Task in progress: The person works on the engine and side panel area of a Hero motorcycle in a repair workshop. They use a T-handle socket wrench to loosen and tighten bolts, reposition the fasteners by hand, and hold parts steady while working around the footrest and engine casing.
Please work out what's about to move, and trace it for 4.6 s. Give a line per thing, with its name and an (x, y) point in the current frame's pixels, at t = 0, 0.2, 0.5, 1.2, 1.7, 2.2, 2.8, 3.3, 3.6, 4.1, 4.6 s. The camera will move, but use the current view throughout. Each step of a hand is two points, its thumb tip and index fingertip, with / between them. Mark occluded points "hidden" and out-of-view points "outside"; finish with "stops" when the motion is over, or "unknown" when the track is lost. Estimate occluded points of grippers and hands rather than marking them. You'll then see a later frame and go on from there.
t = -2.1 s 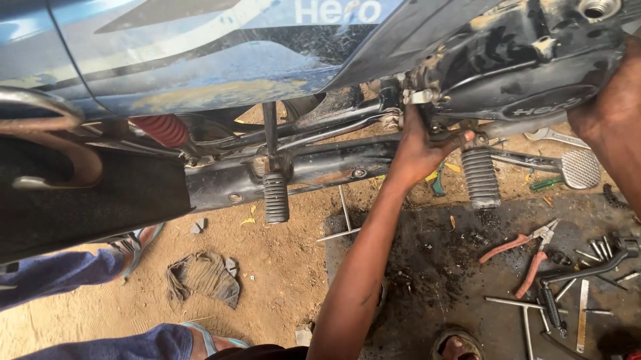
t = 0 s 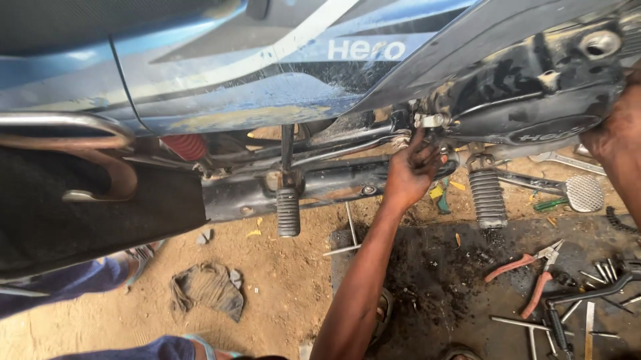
left hand: (438, 163)/(421, 127) (441, 149)/(425, 122) (421, 128)/(428, 117) (427, 126)/(432, 116) (426, 133)/(434, 129) (427, 129)/(436, 127) (422, 136)/(430, 131) (413, 122)/(426, 117) (407, 114)/(419, 116) (413, 119)/(424, 121) (411, 120)/(418, 118)

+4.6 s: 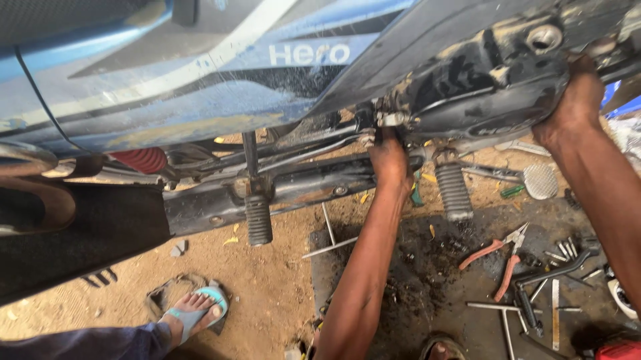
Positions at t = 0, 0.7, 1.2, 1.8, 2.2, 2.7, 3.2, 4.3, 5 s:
cylindrical steel shaft: hidden (588, 158) (588, 158) (588, 158) (606, 165) hidden hidden (479, 309) (471, 270)
left hand: (388, 121)/(395, 118) (409, 148)/(392, 133) (423, 141)/(395, 129) (398, 197)/(395, 188) (391, 204)/(385, 219) (402, 180)/(391, 168) (405, 174)/(394, 158) (424, 251)/(419, 245) (393, 154)/(391, 138)
right hand: (579, 55)/(549, 45) (587, 96)/(581, 83) outside (597, 188)/(604, 162) (581, 182)/(590, 164) (606, 240)/(626, 226) unknown

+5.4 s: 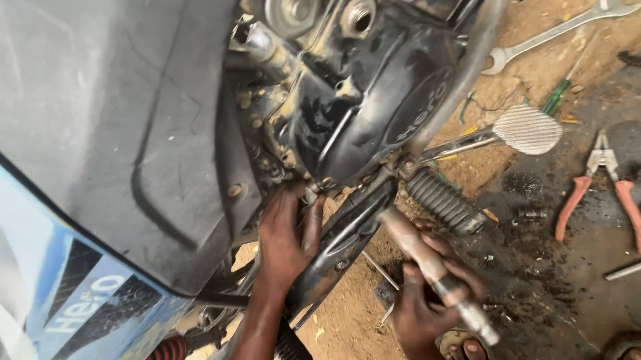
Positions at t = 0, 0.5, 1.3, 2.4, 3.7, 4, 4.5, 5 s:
cylindrical steel shaft: (438, 273) (425, 265) (408, 248) (435, 297) (475, 330) stops
left hand: (316, 199)/(311, 192) (312, 200)/(312, 192) (319, 186)/(312, 198) (320, 224)/(304, 194) (288, 188)/(289, 183) (295, 194)/(312, 196) (301, 177)/(308, 191) (308, 184)/(304, 175)
right hand: (399, 252)/(435, 247) (389, 242)/(422, 232) (383, 244)/(409, 229) (395, 269)/(415, 254) (315, 205)/(302, 178) (318, 195)/(306, 176) (448, 139)/(446, 119) (441, 134)/(433, 123)

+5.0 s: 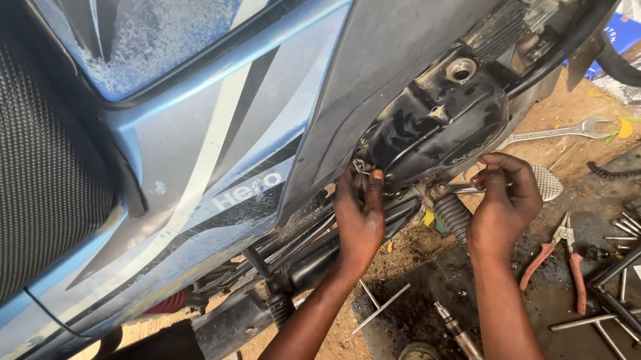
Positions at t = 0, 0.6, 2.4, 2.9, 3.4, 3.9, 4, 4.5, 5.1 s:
left hand: (376, 177)/(370, 171) (374, 178)/(355, 157) (372, 180)/(391, 167) (367, 180)/(383, 177) (368, 180)/(385, 177) (376, 184)/(383, 180) (373, 183)/(382, 179) (373, 180)/(384, 177) (375, 179)/(387, 180)
right hand: (490, 169)/(490, 160) (480, 170)/(474, 163) unknown

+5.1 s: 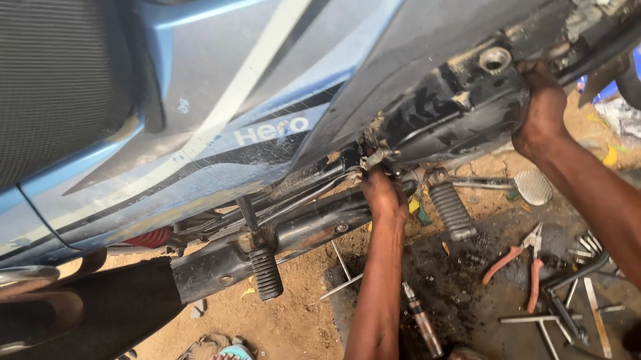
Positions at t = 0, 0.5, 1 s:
left hand: (374, 152)/(385, 156) (392, 180)/(387, 171) (380, 165)/(373, 149)

